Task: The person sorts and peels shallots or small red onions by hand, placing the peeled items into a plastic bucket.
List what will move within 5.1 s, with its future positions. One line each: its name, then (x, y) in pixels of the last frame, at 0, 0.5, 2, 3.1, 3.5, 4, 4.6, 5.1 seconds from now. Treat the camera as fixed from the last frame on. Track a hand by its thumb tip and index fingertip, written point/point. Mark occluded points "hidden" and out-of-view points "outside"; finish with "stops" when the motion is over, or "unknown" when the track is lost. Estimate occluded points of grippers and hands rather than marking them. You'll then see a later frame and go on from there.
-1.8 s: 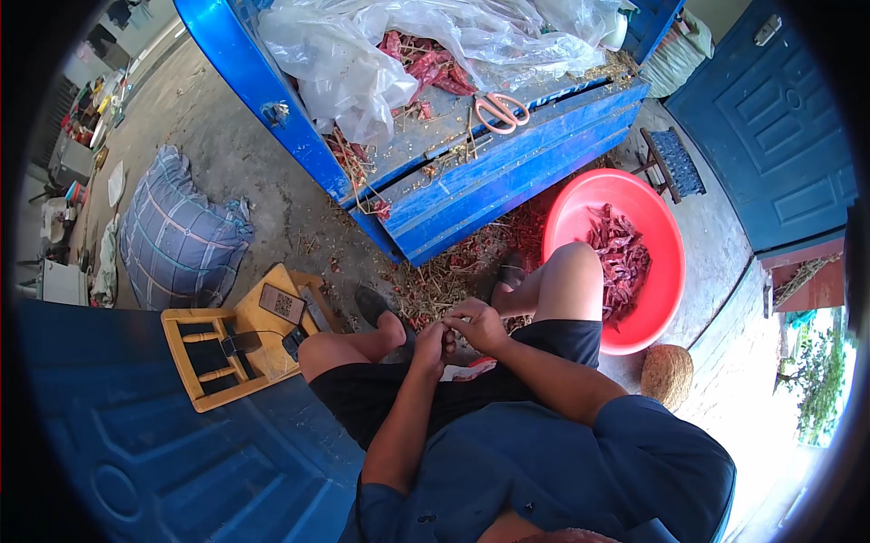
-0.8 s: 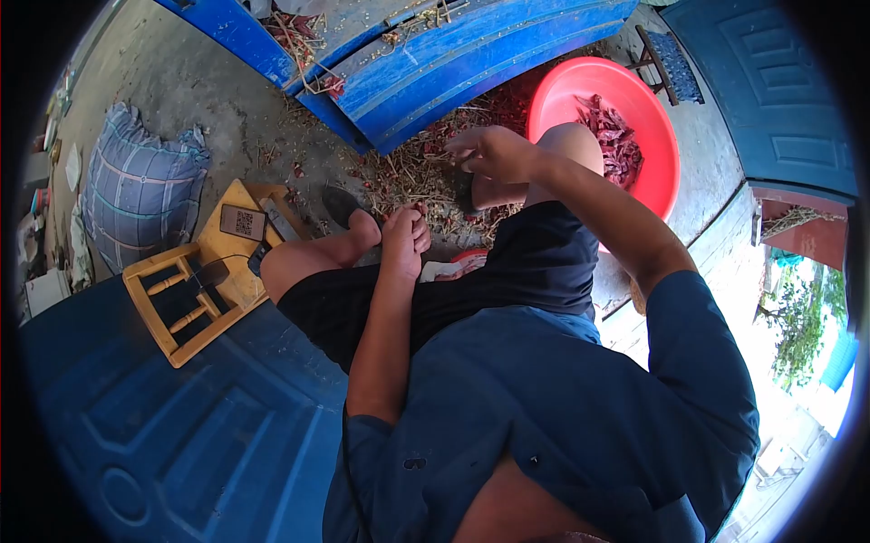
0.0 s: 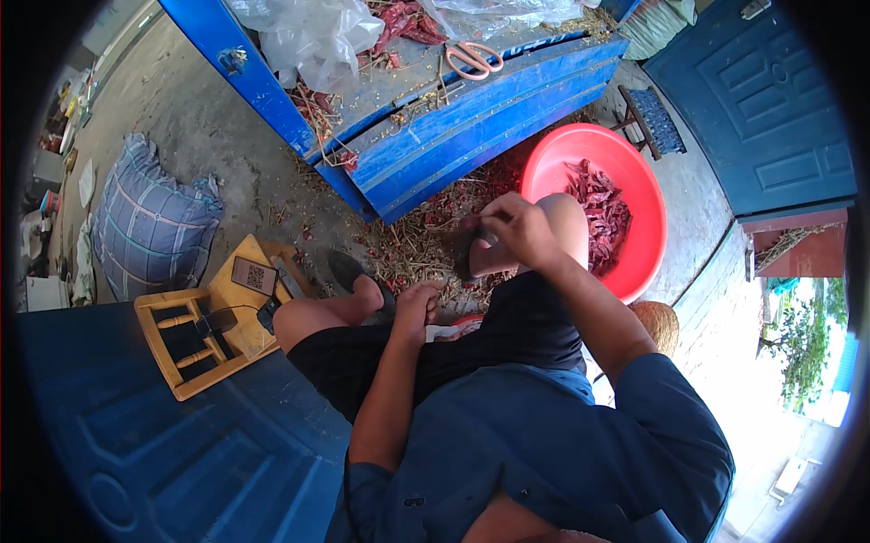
dried red chili pepper: hidden hidden (431, 41) (591, 150) hidden hidden hidden hidden
orange-red dried chili pepper: hidden hidden (403, 86) (403, 86) (403, 86) (387, 89) (437, 320) (410, 318)
left hand: (434, 290)/(439, 287) (433, 279)/(439, 276) (425, 286)/(430, 284) (433, 290)/(438, 289) (433, 287)/(437, 287) (414, 289)/(420, 288) (419, 285)/(428, 286) (402, 278)/(411, 279)
right hand: (494, 221)/(494, 216) (478, 106)/(480, 84) (434, 49)/(441, 36) (605, 152)/(612, 143) (452, 124)/(450, 104) (392, 104)/(384, 97) (429, 306)/(430, 303) (414, 308)/(408, 308)

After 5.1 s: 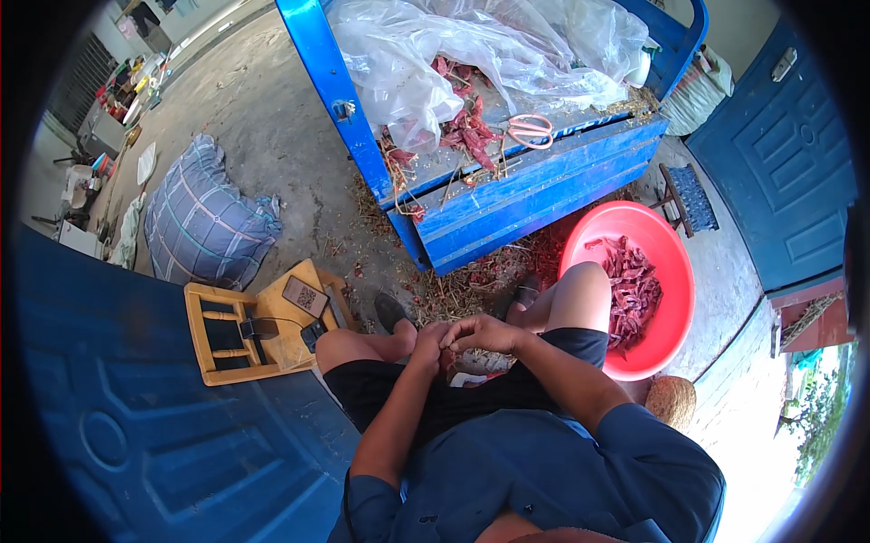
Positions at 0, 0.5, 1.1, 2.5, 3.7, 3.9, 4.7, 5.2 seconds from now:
orange-red dried chili pepper: (447, 358) (446, 354) (453, 343) (463, 343) (468, 342) (500, 303) hidden hidden
left hand: (446, 323)/(453, 325) (442, 318)/(450, 319) (450, 322)/(458, 327) (466, 317)/(471, 324) (469, 326)/(471, 334) (470, 326)/(474, 333) (446, 326)/(451, 329) (462, 323)/(467, 328)
right hand: (454, 348)/(449, 347) (449, 343)/(448, 337) (458, 325)/(460, 322) (471, 309)/(476, 313) (478, 320)/(476, 320) (525, 279)/(523, 277) (460, 140)/(468, 128) (481, 269)/(479, 267)

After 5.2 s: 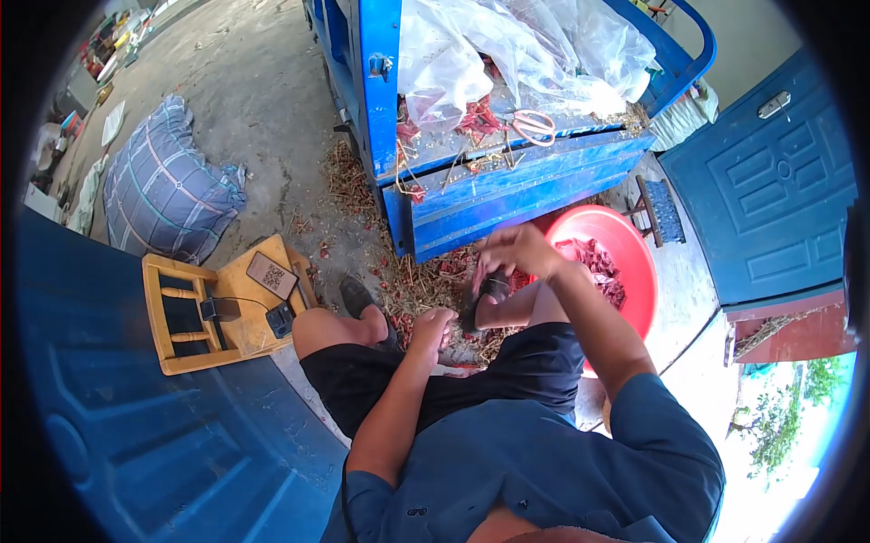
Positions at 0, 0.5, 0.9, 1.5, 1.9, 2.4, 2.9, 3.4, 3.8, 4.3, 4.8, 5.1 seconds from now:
dried red chili pepper: (478, 276) (435, 357) (441, 340) (449, 329) (450, 330) (454, 325) (437, 312) (446, 304) (548, 239) hidden hidden hidden
left hand: (451, 313)/(455, 318) (432, 319)/(439, 320) (439, 314)/(449, 321) (448, 309)/(456, 314) (450, 316)/(455, 323) (456, 314)/(465, 320) (441, 314)/(445, 315) stops
right hand: (486, 258)/(482, 257) (441, 348)/(437, 340) (449, 321)/(453, 315) (459, 299)/(462, 304) (455, 305)/(456, 313) (465, 301)/(470, 307) (490, 321)/(482, 319) (460, 309)/(457, 290) (571, 242)/(570, 239) (504, 142)/(508, 143) (472, 109)/(475, 113) (502, 111)/(501, 112)

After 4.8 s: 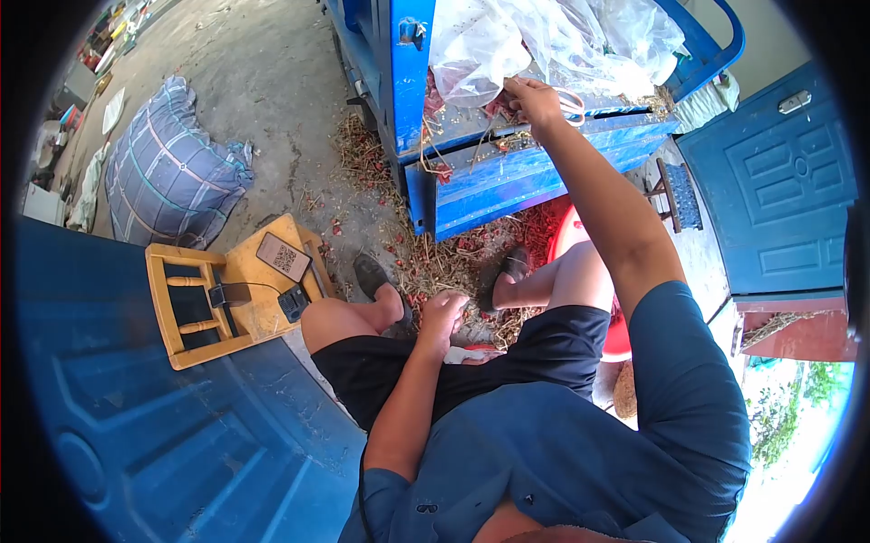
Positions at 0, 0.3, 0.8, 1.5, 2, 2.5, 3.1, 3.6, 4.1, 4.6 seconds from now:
dried red chili pepper: (504, 100) (516, 102) (474, 334) (454, 340) (467, 324) (476, 320) (474, 296) (463, 296) (548, 233) hidden
left hand: (465, 299)/(465, 301) (470, 301)/(470, 304) (474, 304)/(476, 308) (449, 301)/(455, 300) (466, 306)/(471, 309) (481, 313)/(485, 312) (474, 303)/(478, 299) (464, 303)/(466, 298) (475, 313)/(478, 308) (476, 306)/(479, 303)
right hand: (502, 84)/(505, 88) (537, 88)/(534, 89) (486, 323)/(478, 321) (457, 328)/(454, 322) (470, 300)/(469, 303) (487, 300)/(490, 300) (485, 291)/(489, 290) (501, 287)/(498, 268) (568, 245)/(568, 237) (542, 118)/(538, 100)

